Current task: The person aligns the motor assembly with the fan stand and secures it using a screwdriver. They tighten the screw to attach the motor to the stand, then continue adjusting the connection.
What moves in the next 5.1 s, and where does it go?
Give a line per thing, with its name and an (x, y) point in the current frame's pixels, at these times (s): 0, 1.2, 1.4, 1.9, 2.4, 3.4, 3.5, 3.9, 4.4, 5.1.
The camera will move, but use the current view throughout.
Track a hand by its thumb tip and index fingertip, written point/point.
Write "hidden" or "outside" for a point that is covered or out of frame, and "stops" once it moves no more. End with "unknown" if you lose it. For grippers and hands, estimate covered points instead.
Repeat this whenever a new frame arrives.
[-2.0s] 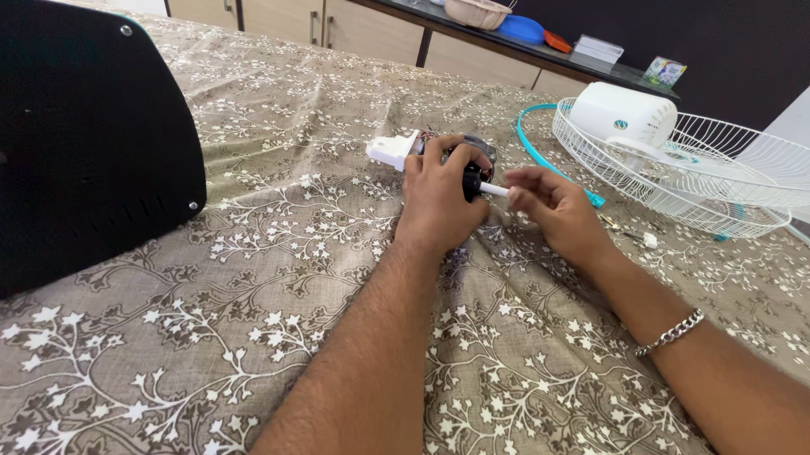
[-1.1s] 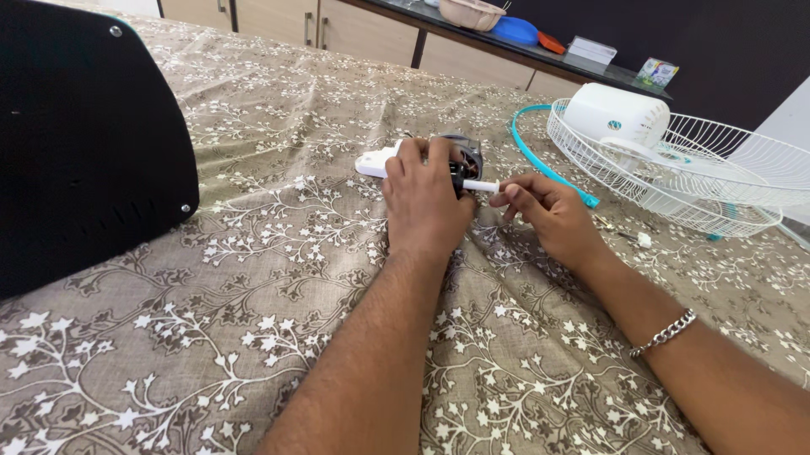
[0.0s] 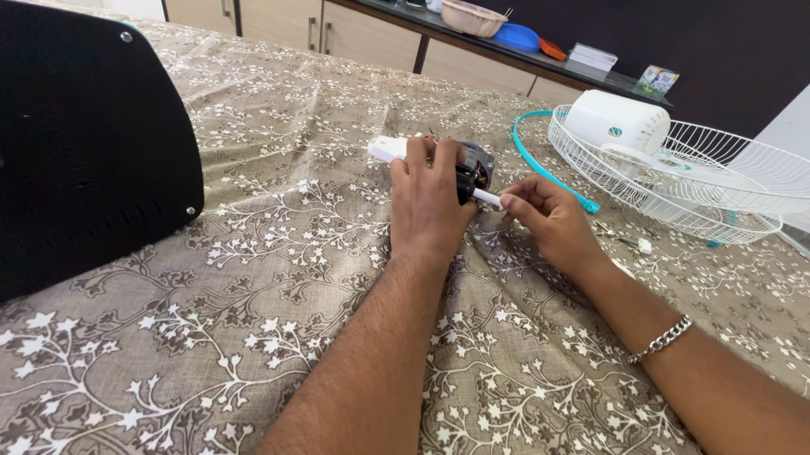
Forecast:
left hand: (470, 213)/(458, 156) (470, 212)/(463, 155) (470, 211)/(463, 157) (469, 213)/(462, 157) (469, 213)/(465, 157) (462, 212)/(461, 156) (469, 206)/(459, 151) (434, 157)/(416, 146) (443, 168)/(405, 156) (433, 148)/(411, 144)
right hand: (507, 202)/(504, 200) (502, 209)/(496, 205) (502, 212)/(498, 201) (514, 197)/(504, 199) (505, 208)/(498, 217) (520, 199)/(509, 195) (519, 207)/(513, 202) (513, 199)/(510, 172) (524, 195)/(518, 184) (523, 209)/(518, 194)

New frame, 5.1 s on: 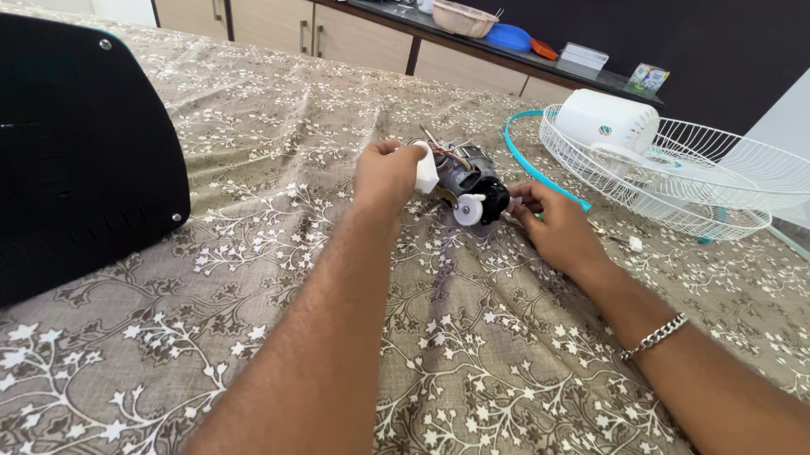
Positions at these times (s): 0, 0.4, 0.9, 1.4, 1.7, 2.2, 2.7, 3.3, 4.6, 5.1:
fan motor assembly with white bracket: (464, 177) (458, 172) (460, 174) (463, 175) (474, 172) (466, 177) (464, 172) (463, 169) (500, 156) (496, 166)
turquoise fan stand with black underside: (78, 155) (78, 155) (78, 155) (78, 155) (78, 155) (78, 155) (58, 147) (118, 88) (306, 142) (233, 90)
left hand: (421, 150)/(400, 145) (403, 151)/(391, 153) (396, 155)/(410, 157) (396, 154)/(415, 152) (411, 152)/(427, 152) (301, 109)/(266, 92) (123, 88)/(65, 62) (115, 99)/(15, 7) (369, 57)/outside (357, 137)/(398, 111)
right hand: (513, 209)/(508, 194) (502, 211)/(503, 200) (512, 191)/(502, 199) (486, 222)/(489, 206) (480, 227)/(502, 199) (468, 231)/(491, 207) (463, 227)/(491, 206) (462, 220)/(481, 187) (496, 199)/(512, 178) (501, 214)/(512, 187)

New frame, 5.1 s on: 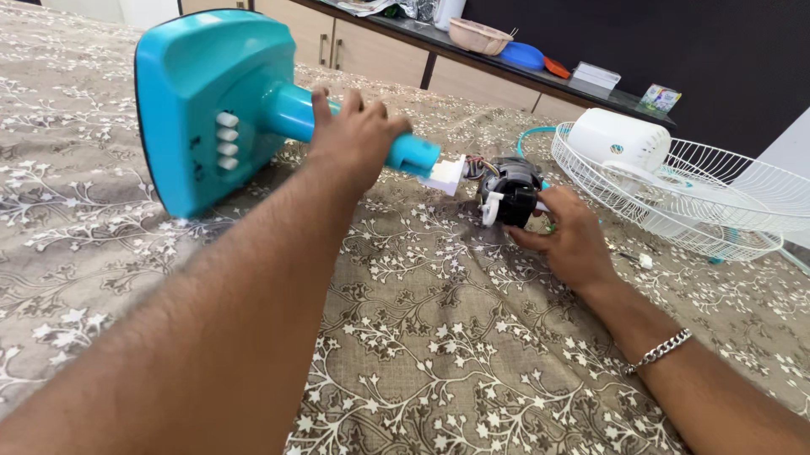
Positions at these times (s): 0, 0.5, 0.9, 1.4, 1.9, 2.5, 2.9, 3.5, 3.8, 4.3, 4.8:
fan motor assembly with white bracket: (504, 185) (500, 191) (500, 192) (502, 192) (502, 193) (504, 194) (502, 192) (494, 192) (490, 195) (496, 192) (509, 198)
turquoise fan stand with black underside: (253, 111) (256, 116) (254, 116) (217, 69) (240, 84) (178, 120) (202, 110) (252, 125) (259, 121) (258, 129) (272, 124)
left hand: (369, 155)/(409, 131) (366, 159)/(330, 110) (342, 137)/(310, 162) (270, 67)/(306, 58) (207, 134)/(309, 121) (213, 132)/(188, 144) (266, 113)/(222, 135) (335, 143)/(268, 159) (369, 148)/(305, 172) (366, 152)/(311, 160) (368, 150)/(349, 147)
right hand: (508, 232)/(519, 206) (504, 237)/(517, 208) (504, 239)/(514, 204) (506, 240)/(516, 206) (505, 242)/(515, 211) (508, 243)/(519, 212) (498, 247)/(528, 216) (516, 191)/(547, 198) (506, 167)/(546, 146) (480, 206)/(490, 160) (506, 209)/(519, 165)

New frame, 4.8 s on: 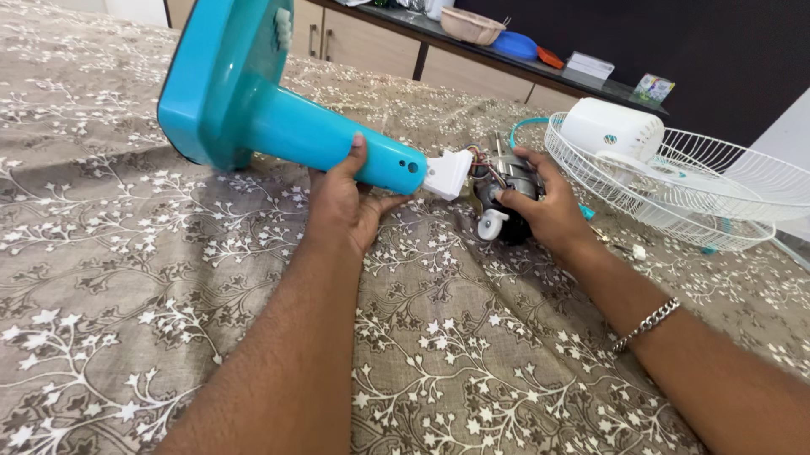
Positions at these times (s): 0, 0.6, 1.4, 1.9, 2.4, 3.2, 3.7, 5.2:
fan motor assembly with white bracket: (504, 187) (516, 185) (525, 191) (519, 195) (517, 189) (517, 189) (517, 189) (511, 178)
turquoise fan stand with black underside: (259, 110) (275, 113) (312, 126) (315, 124) (306, 125) (300, 124) (303, 125) (308, 128)
screw with white wing knob: (637, 252) (637, 252) (637, 252) (637, 252) (637, 252) (636, 248) (636, 246) (499, 210)
left hand: (359, 137)/(340, 134) (402, 148)/(351, 140) (424, 159)/(391, 149) (433, 160)/(388, 153) (427, 167)/(410, 158) (424, 170)/(414, 162) (423, 174)/(419, 162) (412, 153)/(411, 156)
right hand: (500, 198)/(513, 153) (505, 196)/(534, 148) (516, 203)/(545, 153) (518, 196)/(534, 156) (581, 198)/(584, 207) (609, 239)/(609, 238) (632, 250)/(636, 246) (469, 206)/(475, 185)

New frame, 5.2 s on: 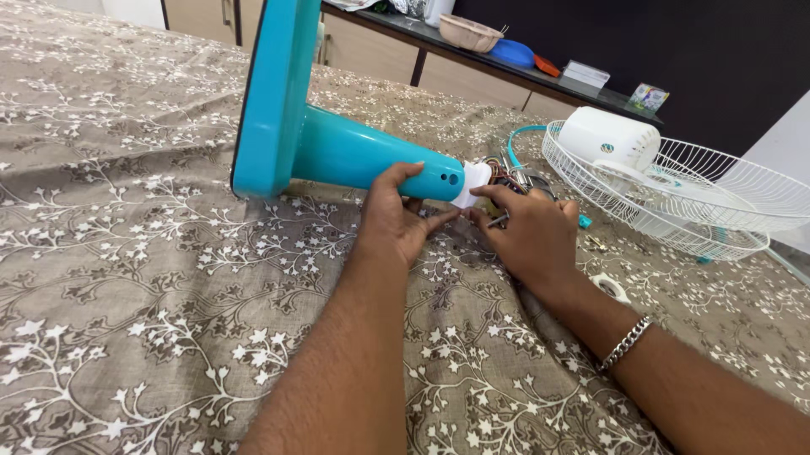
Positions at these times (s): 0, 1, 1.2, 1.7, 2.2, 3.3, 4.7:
fan motor assembly with white bracket: (513, 187) (503, 194) (504, 206) (504, 206) (504, 206) hidden (507, 181)
screw with white wing knob: (501, 219) (504, 196) (514, 182) (481, 182) (462, 183) (456, 181) (452, 177)
right hand: (471, 214)/(476, 194) (484, 200)/(486, 182) (515, 189)/(505, 164) (484, 189)/(477, 171) (459, 190)/(466, 173) (443, 203)/(462, 171) (450, 213)/(478, 215)

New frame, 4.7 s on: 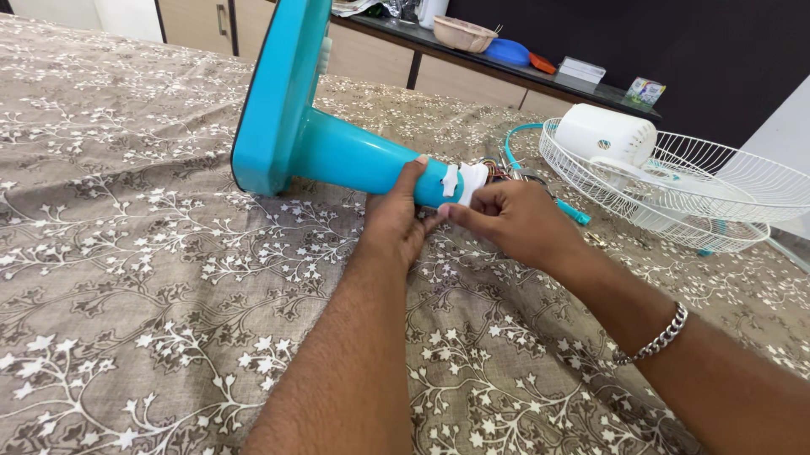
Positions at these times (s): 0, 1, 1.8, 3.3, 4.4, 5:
fan motor assembly with white bracket: (504, 182) hidden (506, 225) stops
right hand: (448, 215)/(476, 216) (449, 201)/(440, 185) (442, 172)/(468, 197) (436, 198)/(446, 167) (441, 182)/(465, 196) (563, 103)/(550, 144)

